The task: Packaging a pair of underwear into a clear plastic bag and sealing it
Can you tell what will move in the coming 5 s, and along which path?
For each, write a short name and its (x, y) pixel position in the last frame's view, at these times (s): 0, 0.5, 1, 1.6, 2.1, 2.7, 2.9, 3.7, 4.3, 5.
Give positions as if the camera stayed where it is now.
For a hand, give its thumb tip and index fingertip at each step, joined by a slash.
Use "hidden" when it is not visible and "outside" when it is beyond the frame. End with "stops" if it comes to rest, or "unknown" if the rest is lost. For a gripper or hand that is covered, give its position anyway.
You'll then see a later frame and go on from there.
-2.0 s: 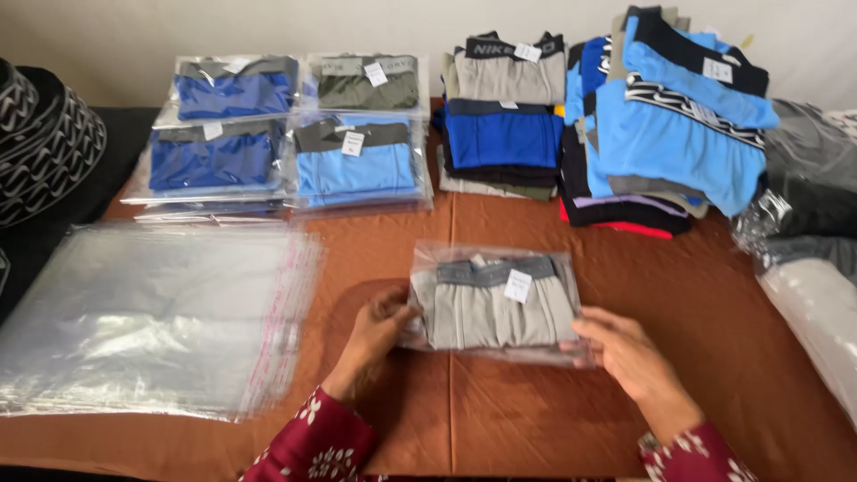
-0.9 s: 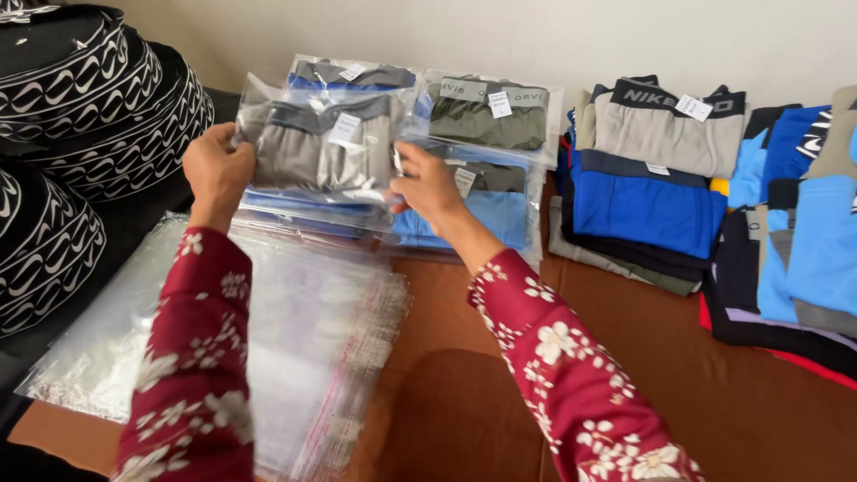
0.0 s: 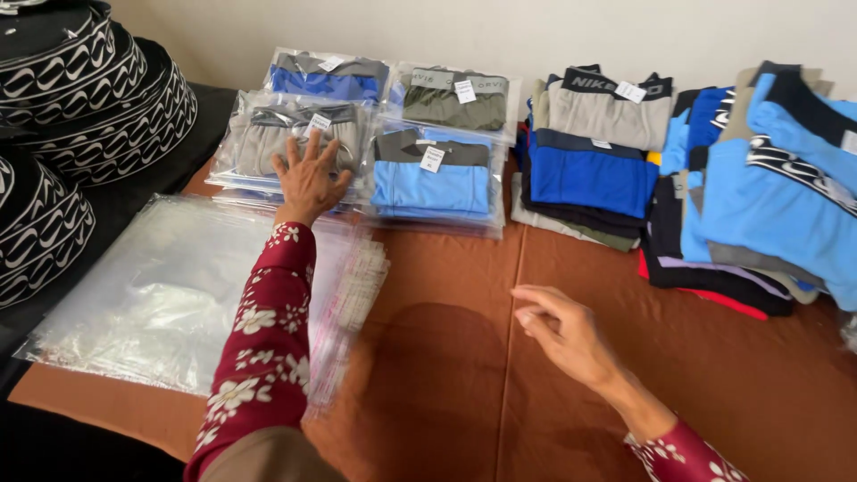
grey boxers in clear packaging: (295, 142) (319, 165) stops
clear plastic bag: (201, 295) (201, 295) (203, 317) (257, 324) (503, 345) (524, 340) (526, 338) (593, 334) (565, 391) (547, 394)
left hand: (349, 174)/(335, 143) (322, 240)/(290, 209) (257, 316)/(256, 310) (319, 293)/(323, 289) (581, 372)/(568, 358) (588, 401)/(562, 357) (572, 393)/(560, 368) (544, 325)/(539, 315) (521, 365)/(531, 336) (545, 354)/(522, 307)
right hand: (524, 316)/(510, 293) (634, 338)/(633, 320) (628, 344)/(623, 326) (631, 347)/(628, 330) (679, 340)/(631, 338) (639, 345)/(632, 346) (640, 342)/(633, 348) (706, 350)/(707, 339) (685, 358)/(704, 377) (634, 327)/(633, 315)

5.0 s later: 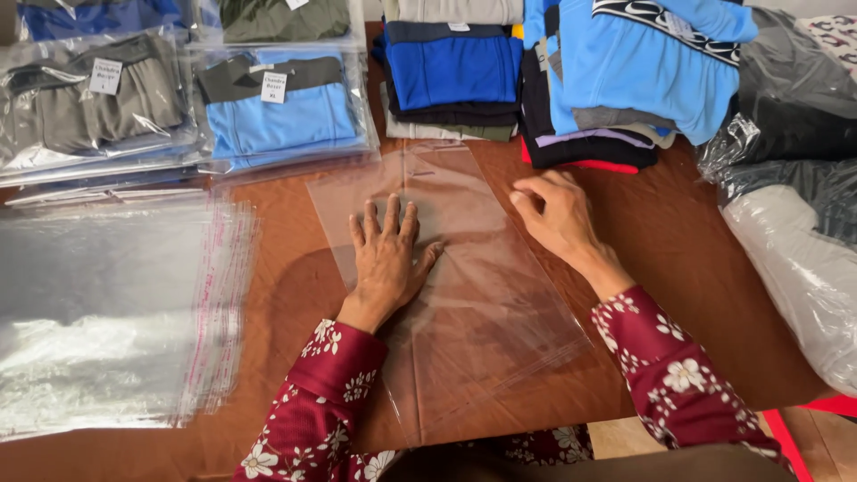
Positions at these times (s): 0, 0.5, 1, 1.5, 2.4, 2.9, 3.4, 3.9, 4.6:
royal blue boxers with dark waistband: (453, 64) (453, 64) (457, 55) (482, 78) (586, 245) (574, 254) (570, 250) (563, 250) (555, 244)
left hand: (441, 247)/(411, 208) (449, 247)/(418, 210) (451, 245)/(420, 210) (451, 241)/(421, 205) (480, 253)/(453, 219) (538, 285)/(508, 268) (537, 286)/(516, 270) (519, 266)/(503, 251) (518, 271)/(490, 223)
right hand: (518, 197)/(516, 186) (468, 82)/(470, 99) (460, 55)/(468, 63) (477, 80)/(498, 76) (631, 220)/(645, 201) (567, 190)/(581, 175) (567, 200)/(568, 180) (567, 210)/(568, 169) (570, 207)/(569, 163)

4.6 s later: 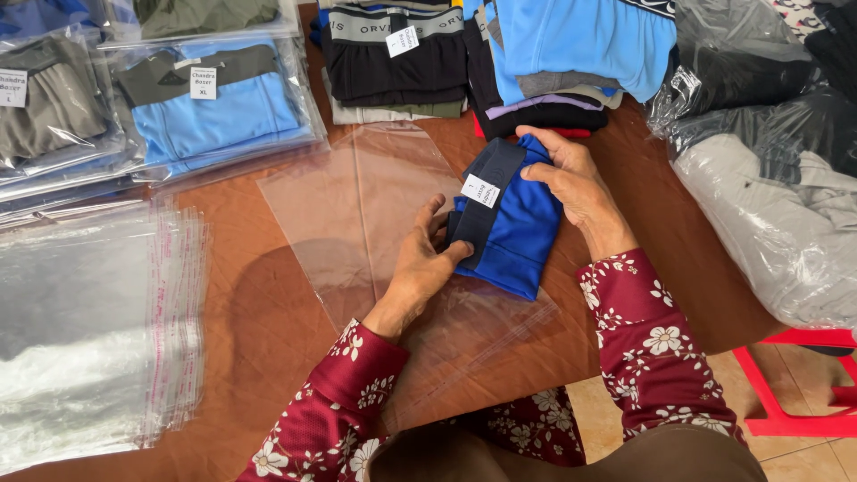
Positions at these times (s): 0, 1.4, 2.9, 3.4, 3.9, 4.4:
clear plastic bag: (399, 261) (399, 261) (402, 263) (409, 261) (429, 259) (383, 257)
royal blue boxers with dark waistband: (506, 217) (471, 229) (543, 126) (561, 117) (567, 115) (569, 116)
left hand: (473, 248)/(443, 200) (459, 208)/(435, 195) (449, 389)/(411, 316) (485, 348)/(436, 290) (416, 300)/(378, 244) (345, 277)/(280, 237)
right hand: (523, 176)/(518, 130) (477, 214)/(452, 175) (553, 132)/(558, 130) (568, 127)/(570, 114) (567, 113)/(578, 106) (569, 112)/(579, 110)

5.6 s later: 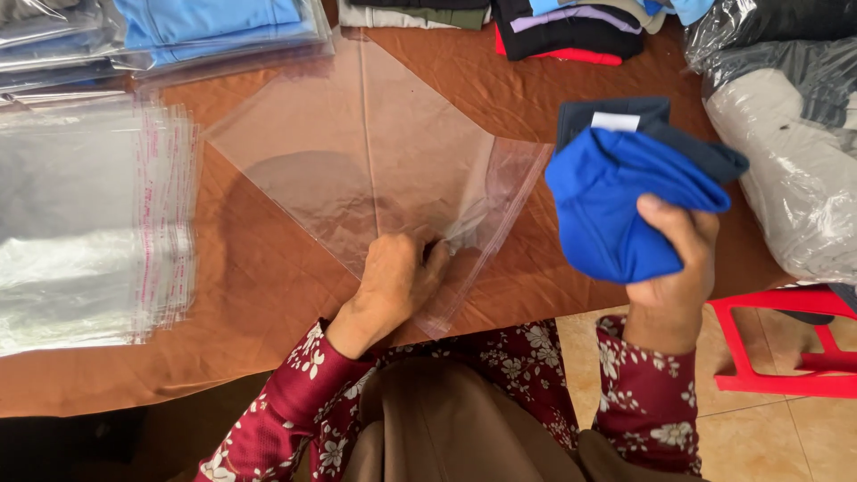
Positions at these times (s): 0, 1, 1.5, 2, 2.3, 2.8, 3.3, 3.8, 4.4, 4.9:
clear plastic bag: (378, 181) (394, 177) (393, 171) (409, 163) (409, 155) (432, 166) (463, 148) (459, 139) (444, 151) (425, 190)
royal blue boxers with dark waistband: (635, 190) (597, 242) (562, 254) (545, 249) (550, 240) (544, 237) (508, 183) (494, 171) (438, 146) (416, 179)
left hand: (443, 247)/(434, 257) (453, 235)/(459, 212) (460, 237)/(449, 218) (473, 198)/(470, 194) (489, 194)/(486, 187) (531, 210)/(528, 198) (559, 240)/(565, 242) (587, 268)/(591, 275) (568, 262)/(594, 268) (490, 359)/(480, 266)
right hand: (651, 197)/(664, 168) (619, 255)/(628, 228) (587, 252)/(585, 236) (563, 247)/(562, 216) (578, 243)/(581, 211) (565, 247)/(560, 209) (536, 239)/(548, 233) (518, 184)/(515, 155) (459, 152)/(453, 110) (451, 218)/(461, 145)

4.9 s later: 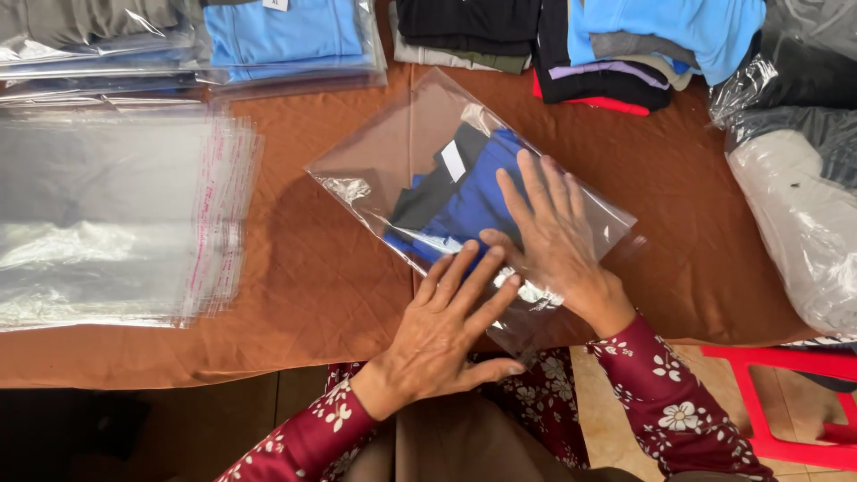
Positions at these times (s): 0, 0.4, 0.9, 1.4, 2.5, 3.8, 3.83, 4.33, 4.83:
clear plastic bag: (469, 208) (460, 208) (456, 208) (449, 202) (459, 201) (533, 225) stops
royal blue boxers with dark waistband: (458, 198) (452, 200) (449, 194) (437, 170) (419, 139) (468, 192) stops
left hand: (522, 368)/(518, 278) (514, 382)/(517, 290) (511, 373)/(516, 291) (512, 381)/(511, 292) (534, 394)/(540, 305) (464, 252)/(419, 184) (464, 252)/(418, 185) (461, 246)/(414, 185) (459, 243)/(420, 184)
right hand: (489, 236)/(502, 171) (460, 251)/(459, 182) (457, 260)/(441, 199) (450, 247)/(442, 189) (564, 242)/(563, 187) (448, 183)/(446, 153) (450, 179)/(450, 148) (455, 180)/(450, 153) (499, 187)/(497, 149)

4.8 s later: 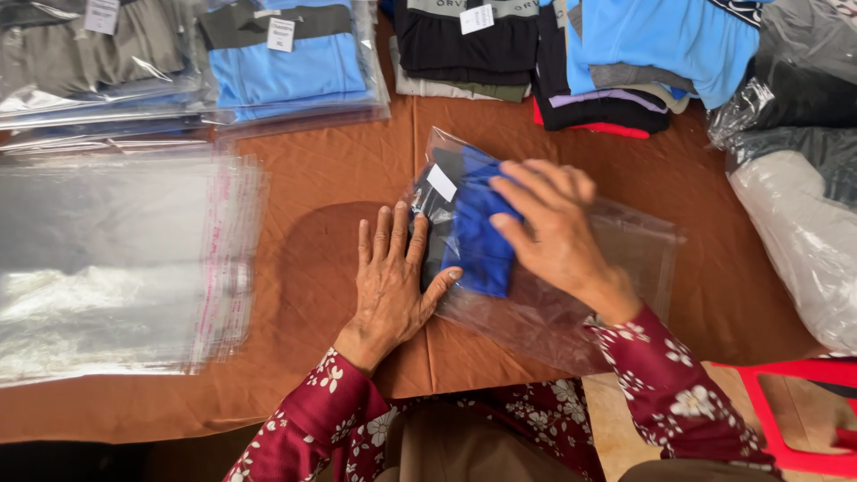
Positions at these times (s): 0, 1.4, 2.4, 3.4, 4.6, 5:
clear plastic bag: (538, 254) (527, 247) (527, 250) (563, 243) stops
royal blue boxers with dark waistband: (471, 222) (470, 216) (462, 219) (505, 220) (497, 215) (498, 217)
left hand: (462, 274)/(421, 216) (602, 327)/(582, 307) (384, 242)/(353, 211) (434, 180)/(429, 198) (507, 256)/(487, 193) (522, 255)/(491, 187)
right hand: (499, 218)/(495, 182) (560, 239)/(520, 208) (486, 268)/(465, 220) (635, 175)/(626, 152) (561, 301)/(569, 243) (563, 285)/(564, 229)

